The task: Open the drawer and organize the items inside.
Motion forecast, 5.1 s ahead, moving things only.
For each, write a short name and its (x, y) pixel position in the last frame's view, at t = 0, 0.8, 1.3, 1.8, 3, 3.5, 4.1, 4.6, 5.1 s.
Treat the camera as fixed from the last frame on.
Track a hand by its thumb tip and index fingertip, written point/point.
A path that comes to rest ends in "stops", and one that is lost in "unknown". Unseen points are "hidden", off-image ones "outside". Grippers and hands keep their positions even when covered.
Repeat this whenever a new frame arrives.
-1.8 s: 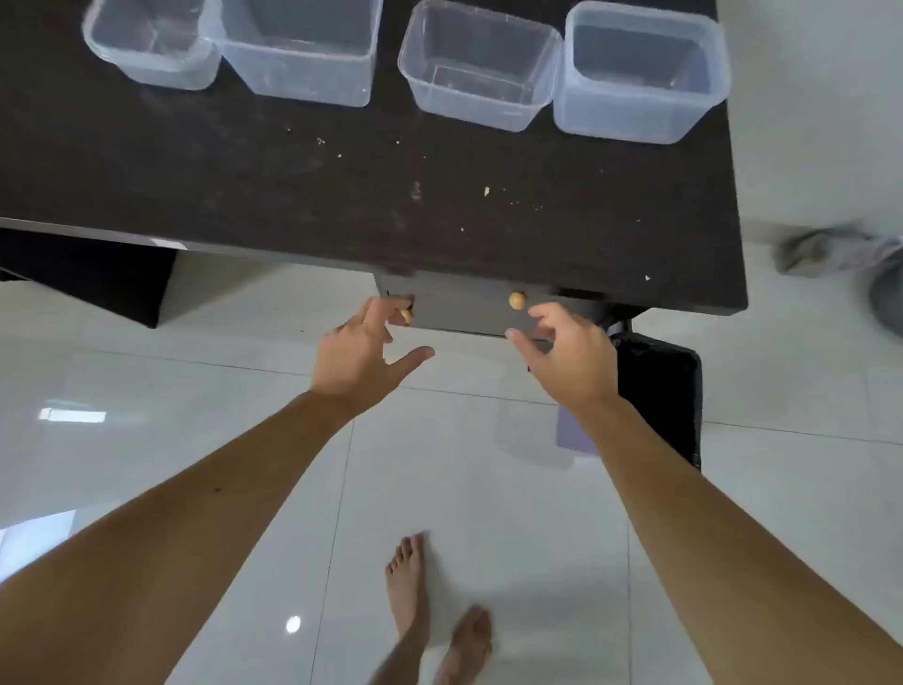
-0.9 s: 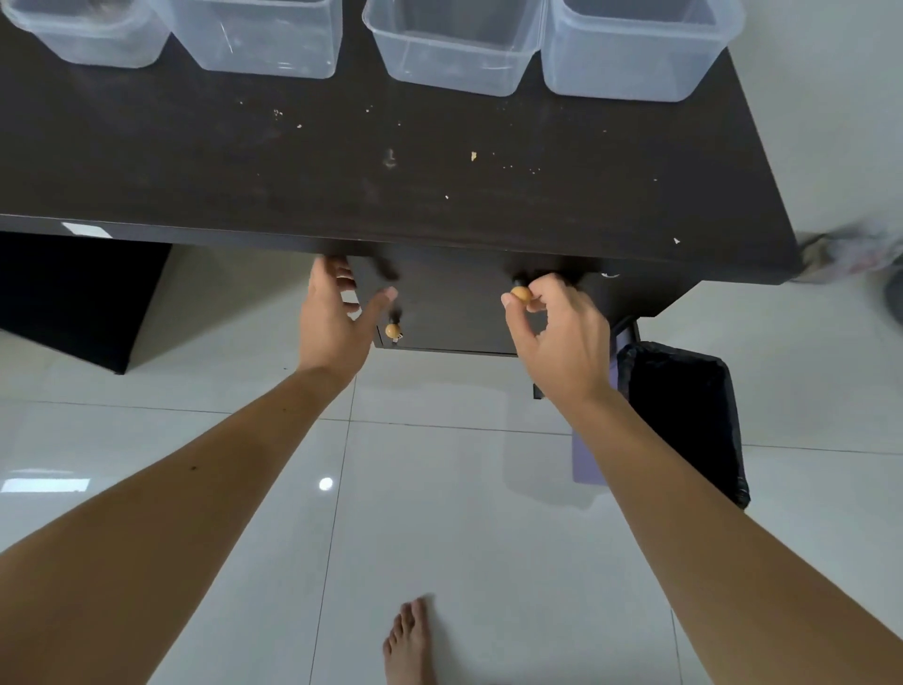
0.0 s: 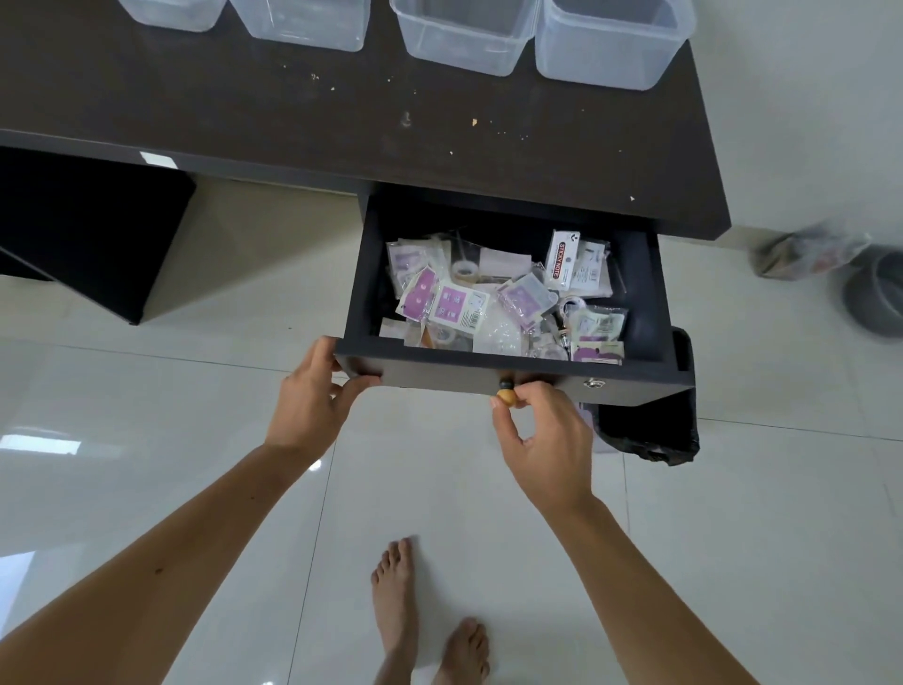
black drawer with wooden knob: (511, 304) (511, 320) stops
bunch of purple and clear plastic wrappers: (443, 301) (443, 301) (443, 301) (443, 301) (457, 304) (447, 300) (429, 263) (425, 257) (418, 249)
lilac plastic packet: (526, 298) (526, 298) (526, 298) (526, 298) (582, 237) (496, 250) hidden hidden hidden
clear plastic sleeve: hidden hidden hidden hidden hidden hidden hidden (499, 292) (499, 202)
left hand: (372, 375)/(348, 356) (366, 419)/(341, 398) (330, 408)/(328, 393) (405, 328)/(385, 283) (466, 307)/(477, 279) (469, 298)/(477, 266) (423, 277)/(429, 252) (418, 268)/(424, 247) (413, 230)/(424, 232)
right hand: (504, 398)/(516, 406) (502, 444)/(515, 448) (499, 445)/(516, 446) (529, 372)/(534, 350) (570, 252)/(564, 238) (489, 268)/(501, 256) (487, 348)/(496, 309) (515, 307)/(507, 289) (537, 217)/(531, 210)

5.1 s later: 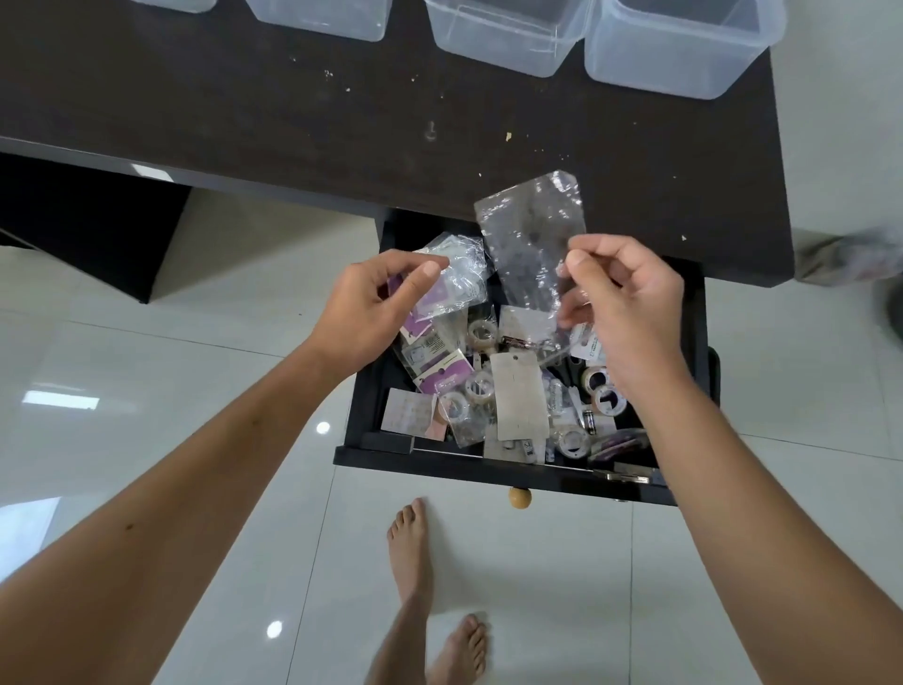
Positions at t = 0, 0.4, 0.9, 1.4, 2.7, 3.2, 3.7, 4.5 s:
bunch of purple and clear plastic wrappers: (437, 282) (426, 282) (364, 277) (331, 284) (364, 288) (488, 318) (457, 326) (465, 331)
clear plastic sleeve: (532, 240) (485, 264) hidden hidden hidden hidden hidden hidden
clear wrapper with purple label: (435, 356) (435, 356) (435, 356) (435, 356) (470, 344) (517, 352) hidden hidden
wrapper with white card: (519, 395) (519, 395) (519, 395) (519, 395) (519, 395) (519, 395) (521, 391) (550, 344)
left hand: (433, 268)/(445, 265) (447, 300)/(432, 260) (358, 308)/(361, 274) (326, 318)/(332, 286) (364, 320)/(368, 284) (509, 342)/(492, 289) (447, 341)/(458, 290) (465, 338)/(470, 306)
right hand: (574, 262)/(568, 252) (503, 290)/(508, 295) (470, 335)/(477, 317) (474, 313)/(482, 314) (483, 320)/(496, 319) (533, 334)/(544, 323) (511, 419)/(538, 356) (567, 361)/(573, 338)

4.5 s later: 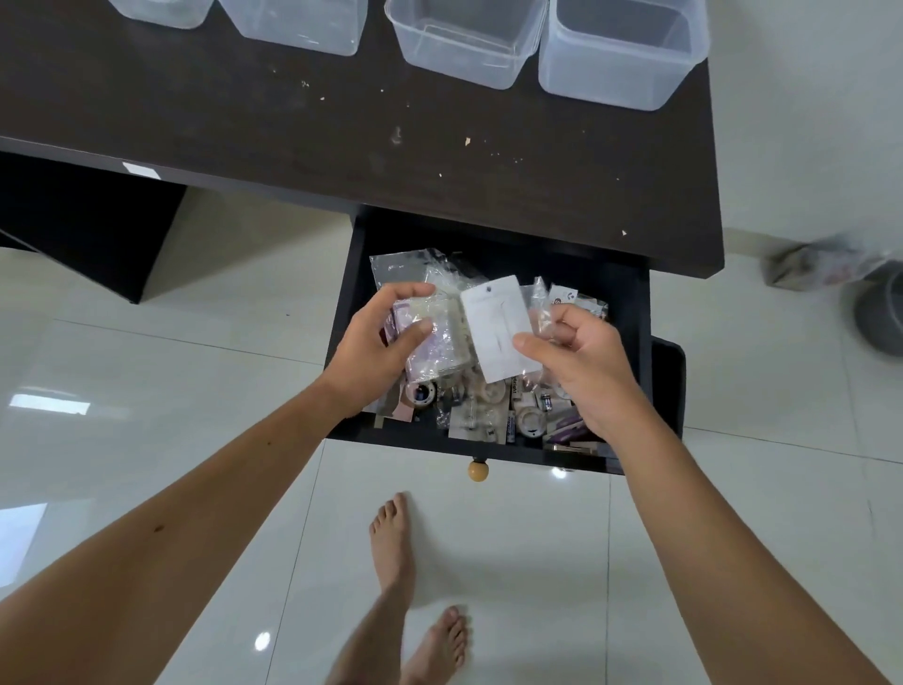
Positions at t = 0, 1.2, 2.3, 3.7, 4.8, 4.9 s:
bunch of purple and clear plastic wrappers: (426, 316) (427, 321) (453, 336) (468, 311) (339, 290) (338, 290)
wrapper with white card: (502, 328) (428, 342) hidden hidden hidden hidden
sticky note wrapper with red label: (580, 304) (562, 318) (481, 341) (475, 305) (337, 286) (332, 286)
purple and cream packet: (567, 427) (567, 427) (567, 427) (567, 427) (505, 361) (488, 355)
left hand: (426, 322)/(430, 293) (423, 333)/(437, 290) (464, 340)/(456, 304) (479, 325)/(468, 283) (340, 308)/(332, 267) (340, 308)/(329, 266)
right hand: (518, 342)/(523, 322) (564, 334)/(573, 296) (481, 337)/(501, 318) (515, 326)/(514, 298) (505, 358)/(509, 346) (486, 348)/(491, 332)

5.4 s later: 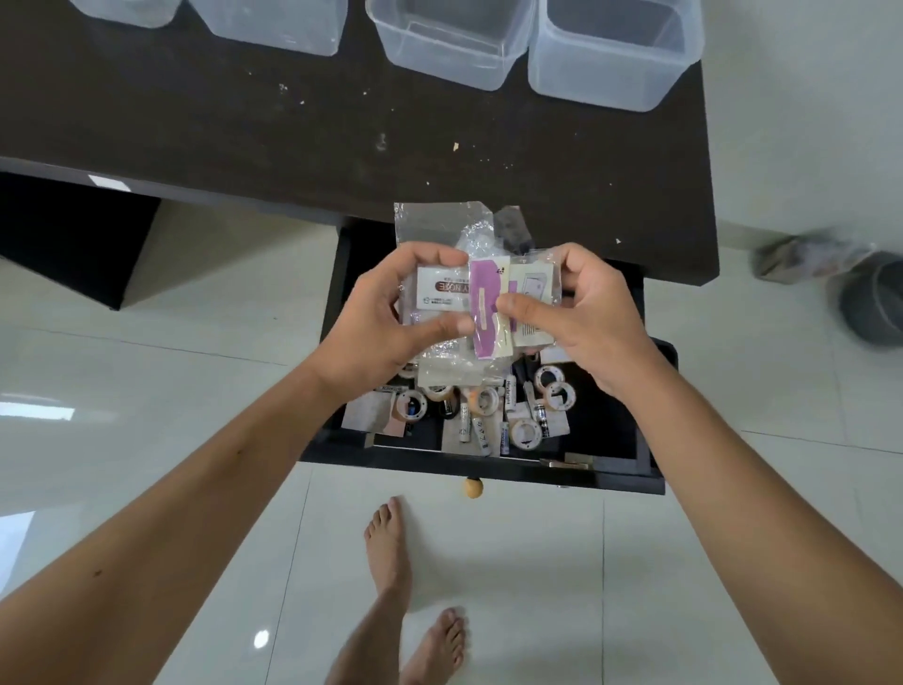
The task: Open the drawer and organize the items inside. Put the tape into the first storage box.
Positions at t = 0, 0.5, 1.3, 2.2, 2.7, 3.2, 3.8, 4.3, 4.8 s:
bunch of purple and clear plastic wrappers: (454, 294) (574, 296) (729, 379) (608, 414) (604, 409) (604, 409) hidden hidden hidden
sticky note wrapper with red label: (444, 290) (581, 265) hidden hidden hidden hidden hidden hidden hidden
purple and cream packet: (511, 304) (651, 294) (837, 373) hidden hidden hidden hidden hidden hidden
bunch of small tape rolls: (439, 335) (439, 335) (439, 335) (439, 335) (439, 335) (439, 335) (439, 335) (438, 340) (429, 361)
bunch of small tape rolls: (484, 400) (484, 400) (484, 400) (484, 400) (484, 400) (484, 400) (484, 400) (490, 393) (508, 378)
left hand: (470, 318)/(456, 267) (605, 293)/(598, 252) (813, 362)/(784, 348) (657, 405)/(613, 383) (692, 398)/(662, 369) (733, 332)/(734, 280) (433, 346)/(440, 310) (439, 355)/(437, 316) (433, 380)/(447, 346)
right hand: (499, 306)/(523, 278) (622, 292)/(690, 200) (811, 376)/(813, 360) (667, 408)/(686, 390) (706, 409)/(721, 387) (737, 341)/(759, 309) (495, 388)/(499, 357) (481, 411)/(478, 375) (496, 399)/(489, 370)

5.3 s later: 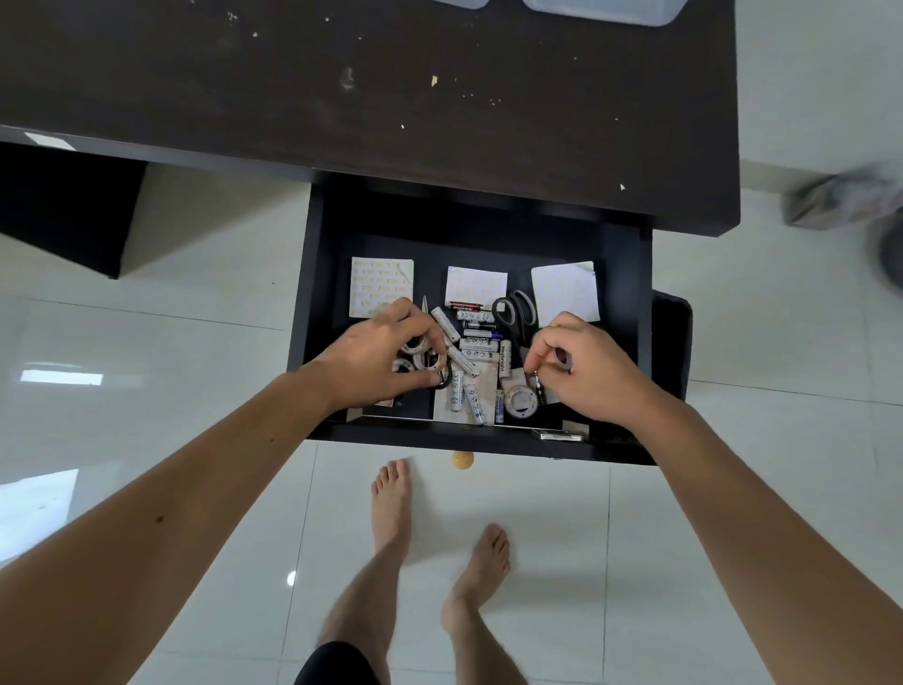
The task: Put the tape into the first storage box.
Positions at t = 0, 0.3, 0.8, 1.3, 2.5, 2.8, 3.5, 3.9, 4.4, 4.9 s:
bunch of small tape rolls: (418, 346) (423, 350) (425, 342) (423, 339) (391, 344) (395, 365) (405, 364) (411, 346) (383, 333) (312, 309)
bunch of small tape rolls: (553, 360) (531, 386) (526, 386) (554, 352) (555, 361) (558, 362) (556, 344) (552, 344) (556, 344) (499, 341)
left hand: (439, 379)/(443, 353) (429, 375)/(443, 339) (431, 364)/(450, 324) (432, 357)/(445, 327) (407, 374)/(417, 353) (396, 409)/(418, 364) (415, 394)/(421, 354) (423, 368)/(436, 328) (397, 354)/(415, 323) (350, 339)/(349, 311)
right hand: (544, 371)/(528, 376) (516, 419)/(510, 384) (520, 409)/(510, 380) (541, 350)/(520, 324) (546, 381)/(548, 356) (561, 388)/(552, 350) (552, 362)/(545, 334) (538, 361)/(534, 322) (545, 353)/(549, 325) (457, 369)/(469, 341)

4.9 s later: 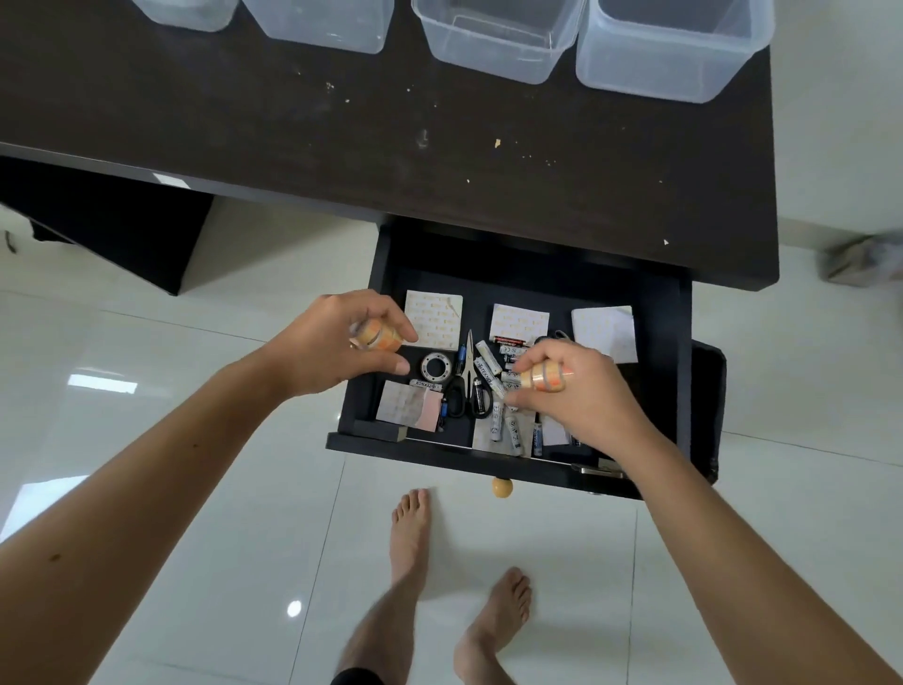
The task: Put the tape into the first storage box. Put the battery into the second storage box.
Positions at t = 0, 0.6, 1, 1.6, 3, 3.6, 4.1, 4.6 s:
bunch of small tape rolls: (377, 335) (348, 341) (351, 340) (335, 325) (182, 1) stops
bunch of small tape rolls: (543, 376) (443, 360) (453, 364) (451, 333) outside (211, 5) stops
small tape roll: (436, 367) (436, 367) (439, 370) (422, 335) hidden hidden hidden hidden
left hand: (408, 365)/(409, 339) (370, 363)/(371, 325) (370, 362)/(371, 330) (349, 343)/(343, 300) outside outside (343, 155)/(335, 117) (495, 384)/(507, 349)
right hand: (503, 399)/(515, 374) (450, 376)/(416, 354) (451, 379)/(428, 354) (425, 354)/(409, 319) outside outside (404, 150)/(395, 111) (542, 386)/(538, 366)

